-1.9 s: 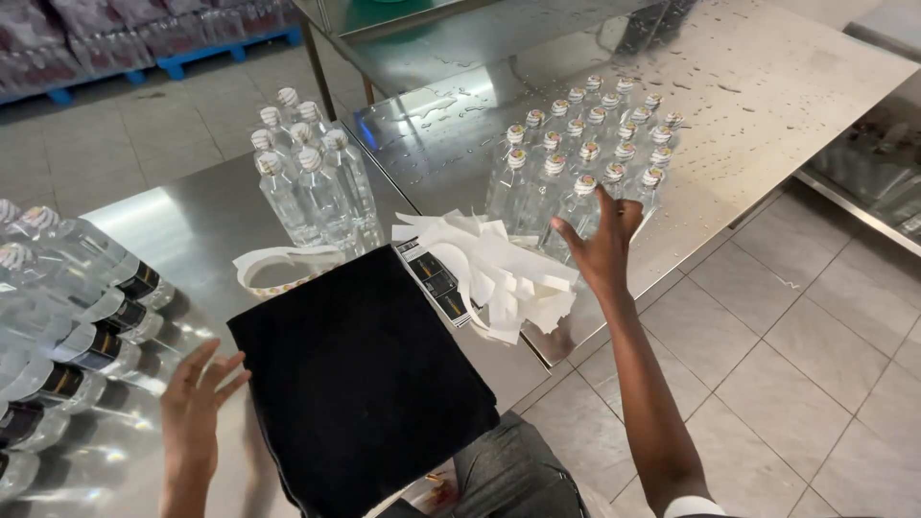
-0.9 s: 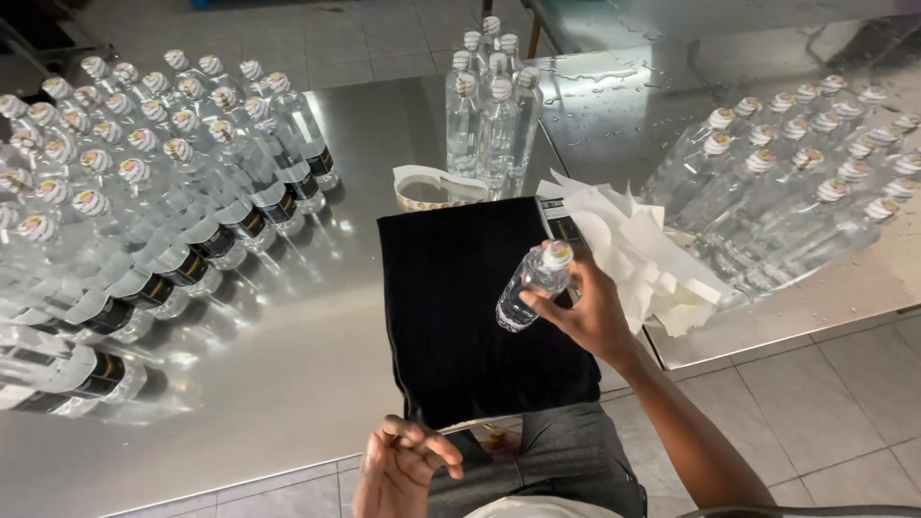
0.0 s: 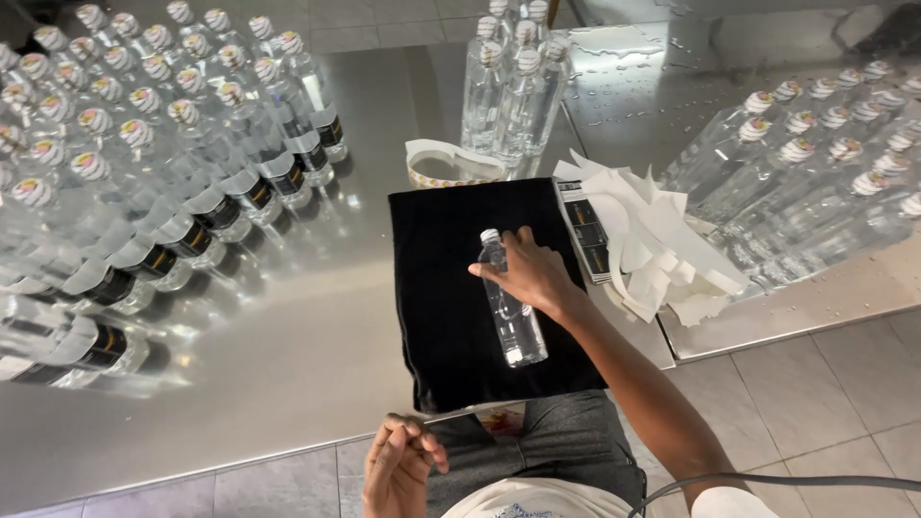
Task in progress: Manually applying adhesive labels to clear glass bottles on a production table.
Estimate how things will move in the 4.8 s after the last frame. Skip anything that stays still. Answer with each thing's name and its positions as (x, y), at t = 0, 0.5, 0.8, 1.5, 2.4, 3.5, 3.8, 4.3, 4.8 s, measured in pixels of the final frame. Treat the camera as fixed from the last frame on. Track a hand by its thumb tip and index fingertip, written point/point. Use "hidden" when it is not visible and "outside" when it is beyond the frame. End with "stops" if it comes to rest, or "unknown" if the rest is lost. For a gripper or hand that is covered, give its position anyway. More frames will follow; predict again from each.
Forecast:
black printed adhesive label: hidden (586, 232) (596, 237) (540, 319) (527, 356) (522, 347) (539, 352) (543, 340) (706, 306)
white label backing paper: hidden hidden (597, 236) (540, 321) (527, 358) (523, 354) (542, 353) (540, 336) (606, 258)
left hand: (398, 433)/(415, 438) (437, 404)/(453, 415) (493, 387)/(509, 401) (483, 321)/(484, 313) (511, 350)/(511, 345) (490, 343)/(464, 316) (567, 400)/(541, 359) (543, 361)/(529, 347) (565, 240)/(565, 236)
right hand: (473, 269)/(507, 248) (593, 282)/(592, 258) (640, 272)/(640, 260) (587, 336)/(584, 317) (527, 354)/(524, 329) (551, 324)/(550, 309) (575, 339)/(584, 327) (566, 363)/(574, 349) (754, 337)/(781, 336)

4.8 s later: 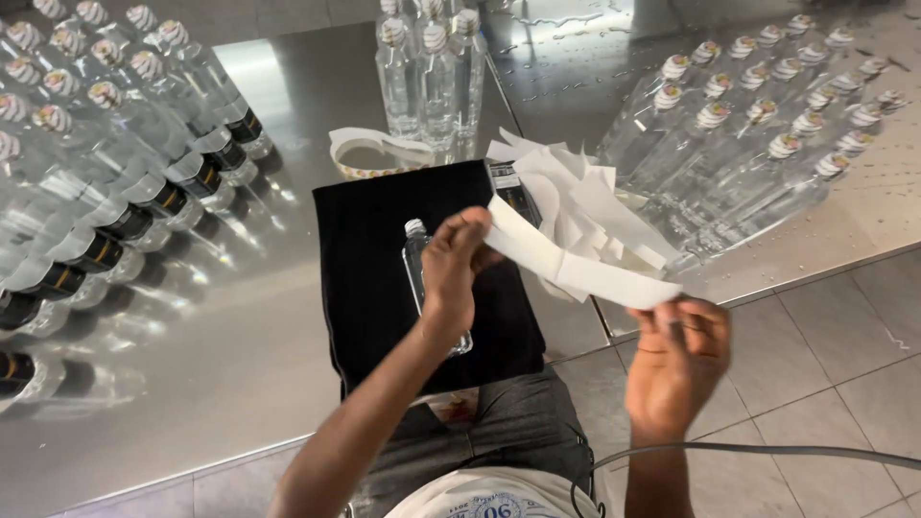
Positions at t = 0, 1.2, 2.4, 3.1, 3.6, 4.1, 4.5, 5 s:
clear bottle with white cap: (427, 283) (427, 283) (427, 283) (427, 283) (427, 283) (427, 283) (433, 282) (411, 297)
black printed adhesive label: (619, 283) (543, 282) (443, 318) (440, 318) (436, 317) (444, 319) (430, 316) (459, 337)
white label backing paper: (522, 240) (575, 209) stops
left hand: (481, 225)/(483, 220) (544, 284)/(519, 242) (426, 328)/(435, 347) (426, 338)/(427, 335) (422, 327)/(427, 335) (429, 330)/(425, 326) (431, 321)/(428, 317) (306, 350)/(332, 303)
right hand: (664, 313)/(690, 310) (578, 261)/(575, 229) (473, 323)/(476, 307) (472, 303)/(474, 300) (469, 307)/(471, 304) (470, 313)/(470, 307) (453, 331)/(494, 285) (476, 369)/(493, 274)

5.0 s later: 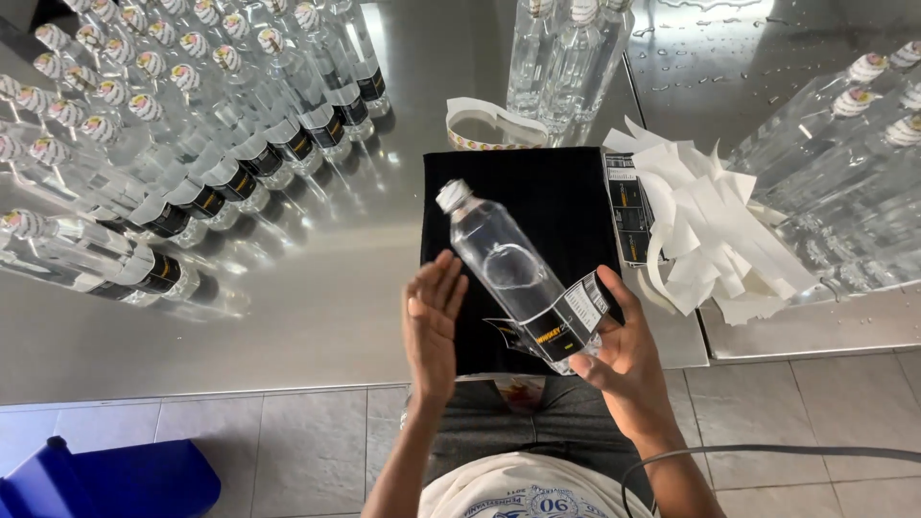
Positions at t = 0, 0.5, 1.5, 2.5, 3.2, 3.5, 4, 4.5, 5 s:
clear bottle with white cap: (515, 276) (474, 310) (568, 260) (599, 362) (512, 442) (513, 441) (410, 294) (181, 233) (182, 235)
black printed adhesive label: (558, 325) (541, 303) (482, 286) (526, 299) (514, 346) (495, 353) (403, 307) (208, 256) (213, 261)
clear bottle with black label: (69, 268) (69, 268) (69, 268) (69, 268) (69, 268) (69, 268) (69, 268) (69, 268) (46, 258)
left hand: (414, 308)/(436, 267) (439, 282)/(427, 279) (618, 293)/(542, 200) (545, 340)/(515, 319) (548, 372)/(504, 343) (501, 380)/(506, 356) (445, 312)/(391, 274) (245, 241)/(191, 248) (226, 258)/(83, 280)
right hand: (577, 361)/(601, 268) (515, 360)/(523, 319) (532, 298)/(575, 237) (542, 377)/(611, 340) (493, 475)/(498, 471) (492, 490)/(499, 469) (440, 374)/(438, 278) (549, 345)/(557, 274) (538, 346)/(547, 276)

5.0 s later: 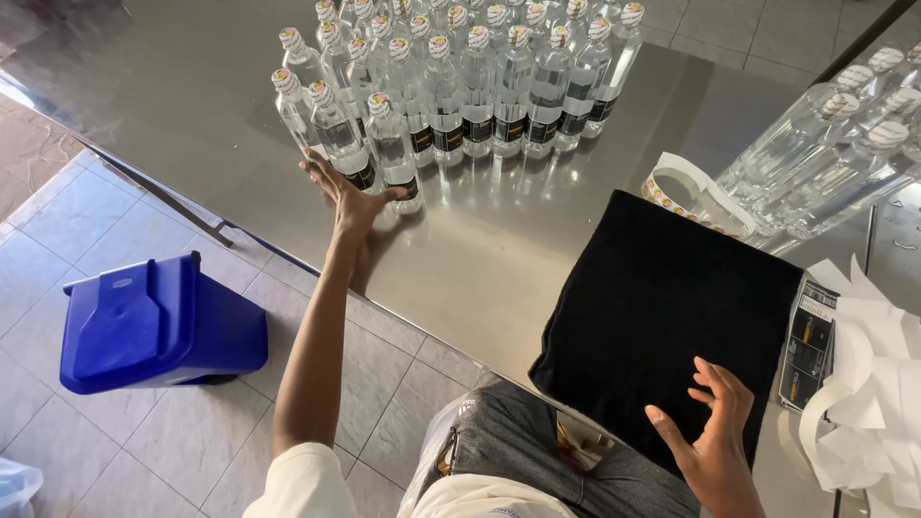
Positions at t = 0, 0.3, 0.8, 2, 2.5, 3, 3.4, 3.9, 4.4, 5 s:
clear bottle with white cap: (394, 155) (400, 129) stops
clear bottle with white cap: hidden hidden hidden outside outside outside (707, 347) (686, 340) (694, 337) (694, 337)
black printed adhesive label: (401, 187) (406, 162) stops
black printed adhesive label: hidden hidden hidden hidden hidden hidden hidden (821, 349) (823, 353) (823, 392)
clear bottle with black label: (344, 144) (360, 128) (351, 119) hidden hidden hidden (388, 132) stops
clear bottle with black label: (304, 124) (317, 108) (315, 97) hidden hidden hidden hidden hidden hidden hidden
left hand: (407, 189)/(309, 152) (411, 156)/(321, 137) (375, 131)/(313, 107) (404, 214)/(392, 162) (540, 277)/(511, 191) (590, 377)/(594, 315) (636, 393)/(635, 332) (674, 398)/(677, 361) (661, 385)/(647, 378) (742, 409)/(730, 368)
right hand: (650, 420)/(697, 361) (647, 422)/(691, 363) (657, 434)/(697, 378) (828, 434)/(867, 409) outside outside (707, 291)/(741, 277) (682, 280)/(713, 279) (806, 407)/(801, 386) (897, 483)/(874, 459)

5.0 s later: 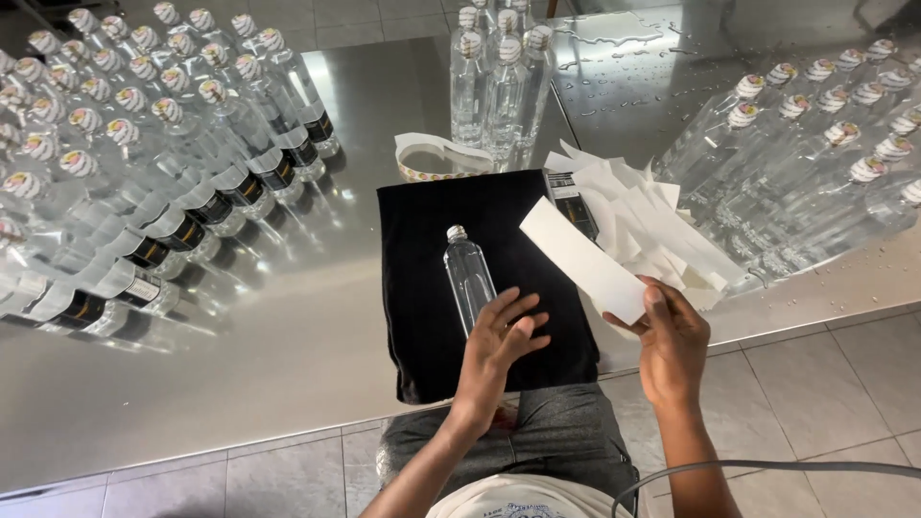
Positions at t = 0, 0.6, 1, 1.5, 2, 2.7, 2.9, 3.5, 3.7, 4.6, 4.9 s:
black printed adhesive label: (583, 260) (561, 306) (552, 314) (549, 337) (534, 348) (541, 346) (522, 325) (552, 341) (581, 324) (815, 326) outside
white label backing paper: (583, 260) (564, 302) (555, 310) (551, 334) (539, 346) (545, 345) (527, 320) (553, 341) (579, 323) (586, 201) (633, 189)
thin white paper strip: hidden hidden hidden hidden hidden (565, 327) (570, 338) (557, 385) hidden hidden hidden
left hand: (527, 323)/(518, 288) (502, 299)/(475, 271) (505, 302)/(502, 287) (528, 320)/(532, 311) (509, 322)/(513, 314) (527, 329)/(531, 309) (482, 305)/(469, 279) (533, 337)/(515, 305) (579, 385)/(572, 339) (540, 170)/(544, 170) (601, 153)/(613, 160)
right hand: (652, 292)/(638, 283) (638, 327)/(624, 316) (617, 325)/(630, 302) (531, 330)/(537, 306) (575, 315)/(570, 316) (576, 333)/(578, 327) (596, 359)/(593, 362) (605, 329)/(598, 327) (632, 334)/(629, 321) (902, 387)/(897, 384) outside

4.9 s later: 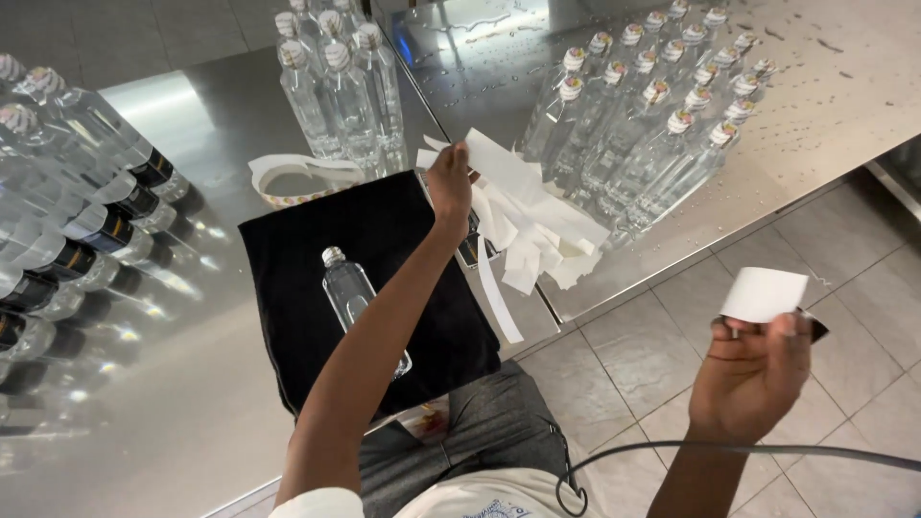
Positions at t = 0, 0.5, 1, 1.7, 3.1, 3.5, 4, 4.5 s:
black printed adhesive label: (768, 298) (620, 268) (502, 281) (427, 312) (366, 347) stops
white label backing paper: (507, 173) (527, 253) stops
left hand: (461, 146)/(476, 151) (488, 227)/(492, 200) (490, 313)/(473, 274) (406, 346)/(358, 284) (343, 343)/(351, 354) (343, 344)/(352, 358) (344, 342)/(352, 358) (356, 345)/(350, 348)
right hand: (779, 325)/(780, 322) (679, 277)/(671, 264) (530, 270)/(522, 251) (452, 306)/(452, 292) (407, 326)/(410, 320) (409, 326)/(410, 320) (409, 325)/(410, 320) (397, 326)/(402, 327)

